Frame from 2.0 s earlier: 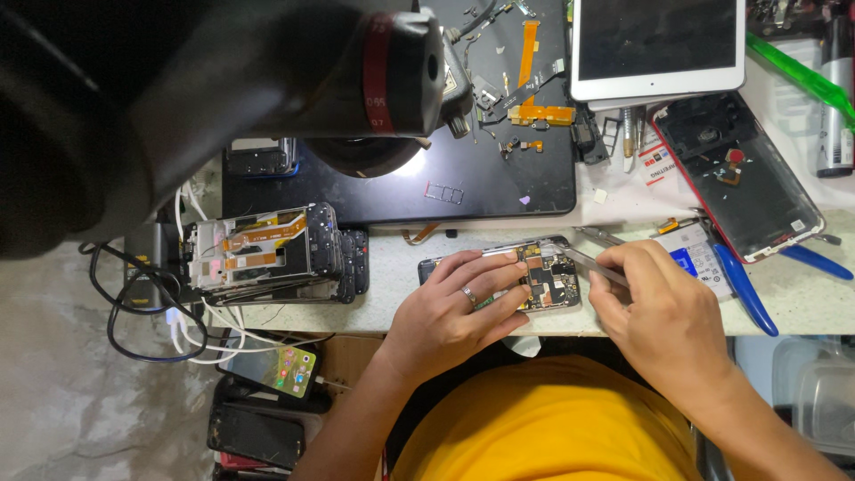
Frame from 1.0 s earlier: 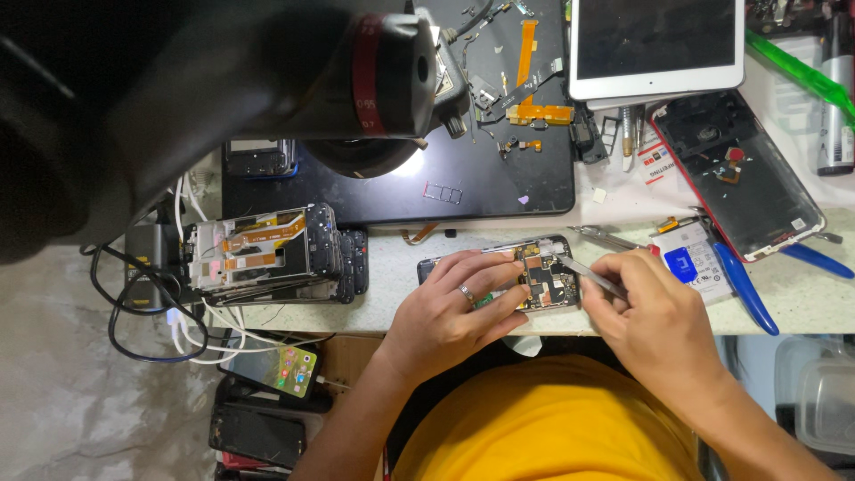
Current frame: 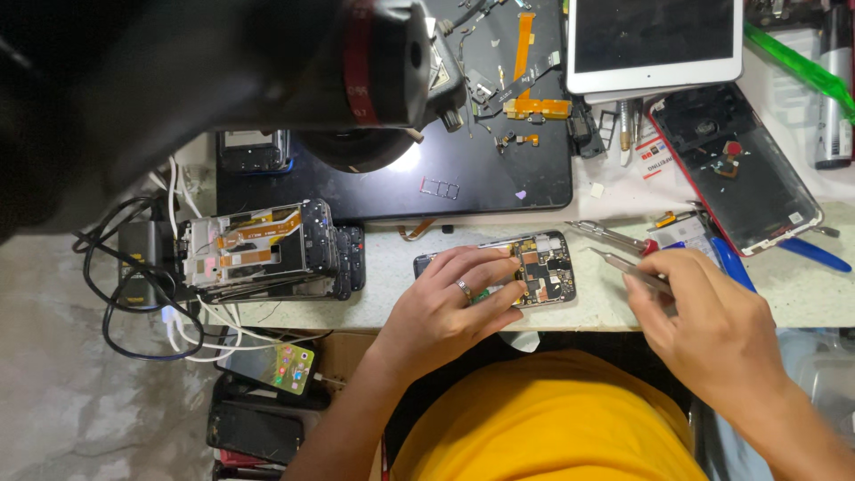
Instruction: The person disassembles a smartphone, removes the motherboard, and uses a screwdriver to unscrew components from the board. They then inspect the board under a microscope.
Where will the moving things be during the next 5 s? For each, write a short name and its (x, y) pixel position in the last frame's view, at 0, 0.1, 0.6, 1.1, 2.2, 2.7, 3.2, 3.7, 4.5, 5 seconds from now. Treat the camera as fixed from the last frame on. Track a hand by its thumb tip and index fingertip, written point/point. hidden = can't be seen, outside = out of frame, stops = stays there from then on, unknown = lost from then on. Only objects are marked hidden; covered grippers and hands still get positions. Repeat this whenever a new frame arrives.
metal tweezers: (633, 271) (640, 278) (613, 307) (608, 311) (614, 306) (613, 305) (614, 307) (584, 314) (563, 318) (545, 335)
right hand: (634, 282)/(649, 268) (639, 290)/(655, 277) (631, 331)/(639, 314) (624, 337)/(631, 319) (633, 333)/(637, 316) (631, 328)/(637, 315) (628, 331)/(632, 318) (606, 337)/(609, 323) (581, 342)/(583, 326) (564, 392)/(551, 351)

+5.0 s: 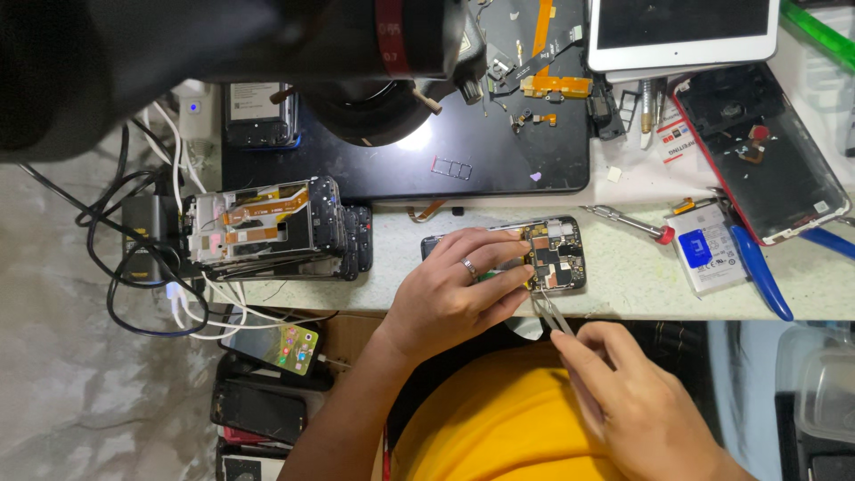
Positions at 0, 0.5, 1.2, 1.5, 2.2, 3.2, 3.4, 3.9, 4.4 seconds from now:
metal tweezers: (554, 321) (547, 327) (552, 319) (598, 332) (614, 257) hidden hidden hidden hidden
phone motherboard: (557, 258) (557, 258) (557, 258) (557, 258) (557, 258) (622, 237) (590, 246) (579, 248) (559, 252)
left hand: (523, 293)/(528, 272) (522, 294)/(529, 272) (522, 295)/(527, 274) (520, 296)/(529, 272) (526, 307)/(530, 274) (537, 308)/(530, 260) (550, 290)/(530, 208) (537, 265)/(550, 252) (521, 258)/(511, 207)
right hand: (571, 378)/(560, 336) (551, 383)/(543, 339) (565, 357)/(568, 320) (603, 355)/(606, 316) (601, 264)/(610, 243) (653, 237)/(661, 220) (630, 239)/(622, 227) (637, 235)/(598, 238) (593, 270)/(594, 242)

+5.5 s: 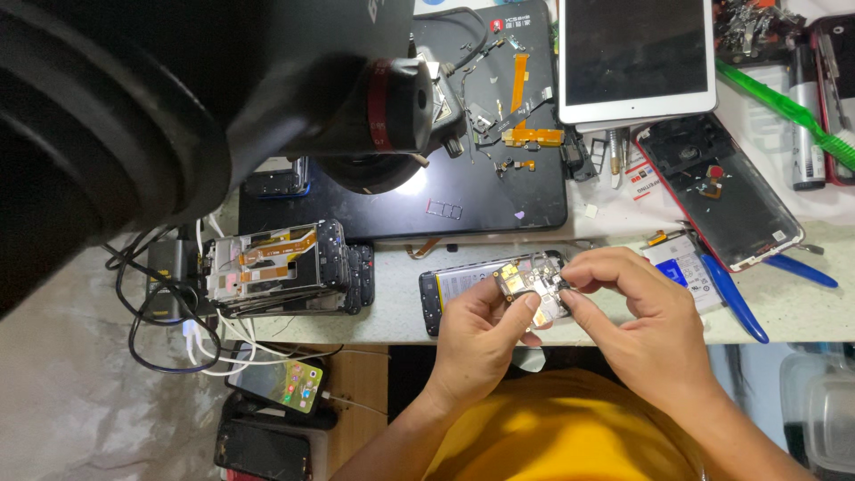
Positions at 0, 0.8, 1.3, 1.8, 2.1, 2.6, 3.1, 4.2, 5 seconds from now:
phone motherboard: (534, 287) (534, 289) (545, 287) (554, 284) (551, 292) (546, 297) (541, 298) (542, 294) (558, 288)
left hand: (533, 300)/(544, 286) (547, 305)/(548, 291) (539, 294)/(537, 284) (549, 303)/(543, 291) (554, 309)/(550, 298) (551, 309)/(553, 287) (551, 304)/(552, 286) (551, 298)/(552, 285) (554, 300)/(553, 267)
right hand: (570, 297)/(572, 272) (570, 302)/(571, 284) (571, 304)/(567, 279) (563, 307)/(562, 279) (559, 301)/(564, 289) (564, 301)/(570, 273) (559, 302)/(567, 286) (570, 303)/(579, 292) (571, 303)/(574, 281)

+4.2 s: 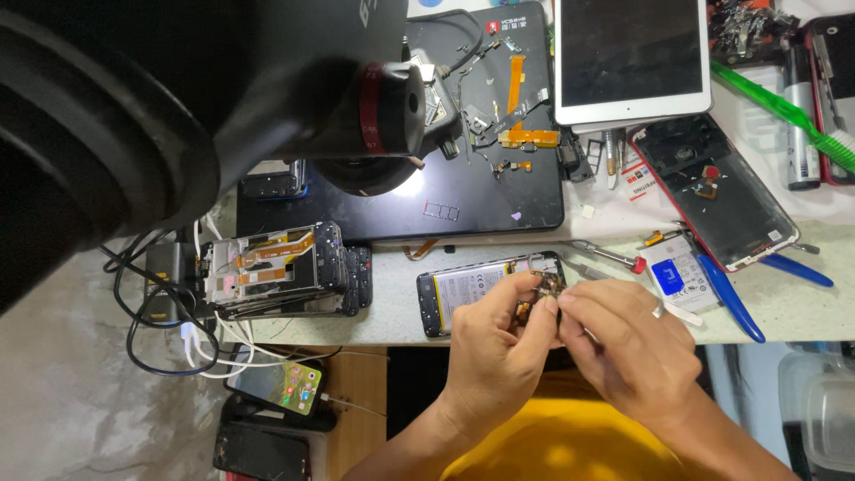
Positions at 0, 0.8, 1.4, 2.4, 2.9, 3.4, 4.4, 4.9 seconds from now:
phone motherboard: (541, 295) (556, 289) (555, 288) (559, 288) (567, 278) (494, 293) (536, 289) (549, 284)
small camera module: hidden hidden hidden hidden (571, 281) (556, 247) (521, 167) (521, 167)
left hand: (550, 299)/(551, 286) (553, 301)/(552, 268) (553, 300)/(555, 271) (561, 300)/(557, 273) (557, 298)/(555, 276) (493, 295)/(487, 267) (510, 271)/(522, 262) (506, 276)/(527, 245)
right hand: (569, 304)/(577, 293) (570, 304)/(573, 283) (569, 302)/(576, 280) (576, 302)/(567, 292) (571, 298)/(562, 295) (633, 246)/(628, 245) (575, 282)/(566, 256) (588, 305)/(587, 295)

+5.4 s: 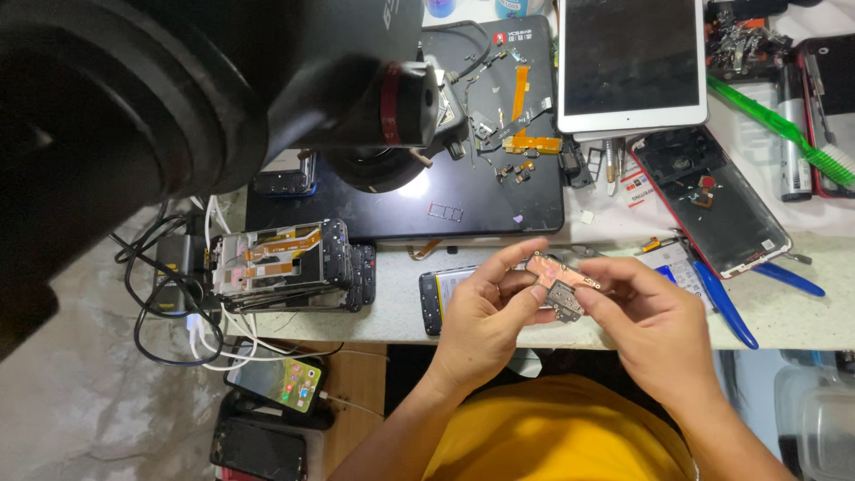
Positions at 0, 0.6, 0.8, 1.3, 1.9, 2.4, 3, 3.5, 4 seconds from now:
phone motherboard: (561, 285) (575, 288) (580, 291) (578, 295) (452, 265) (441, 278) (429, 281) (420, 269) (429, 232)
opened smartphone body with battery: (494, 297) (494, 297) (494, 297) (494, 297) (503, 293) (500, 299) (501, 303) (502, 309) (529, 310)
left hand: (540, 289)/(543, 246) (547, 280)/(564, 268) (552, 283)/(568, 267) (556, 288)/(570, 271) (433, 235)/(451, 229) (424, 249)/(441, 243) (408, 253)/(425, 245) (405, 238)/(423, 233) (461, 229)/(437, 206)
right hand: (583, 296)/(583, 266) (602, 297)/(598, 274) (604, 298)/(603, 275) (593, 303)/(590, 273) (532, 335)/(527, 267) (515, 334)/(489, 266) (514, 340)/(487, 260) (520, 358)/(481, 269) (547, 354)/(515, 269)

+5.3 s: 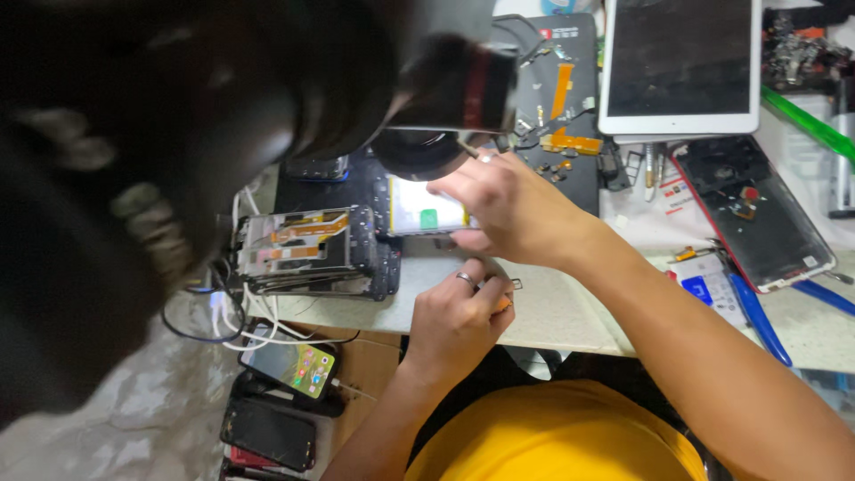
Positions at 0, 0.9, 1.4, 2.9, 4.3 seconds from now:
phone motherboard: (500, 302) (449, 217) (551, 292) (565, 264) (562, 278)
SIM card tray: (509, 285) (461, 190) (454, 198) stops
precision knife with brass collar: (651, 172) (651, 172) (651, 172) hidden (611, 257)
left hand: (505, 299)/(503, 291) (479, 209)/(462, 185) (570, 289)/(566, 250) (551, 272)/(555, 225) (561, 280)/(558, 254)
right hand: (459, 241)/(436, 187) (727, 280)/(733, 263) (616, 334)/(618, 320) (695, 217)/(673, 198) (619, 279)/(620, 258)

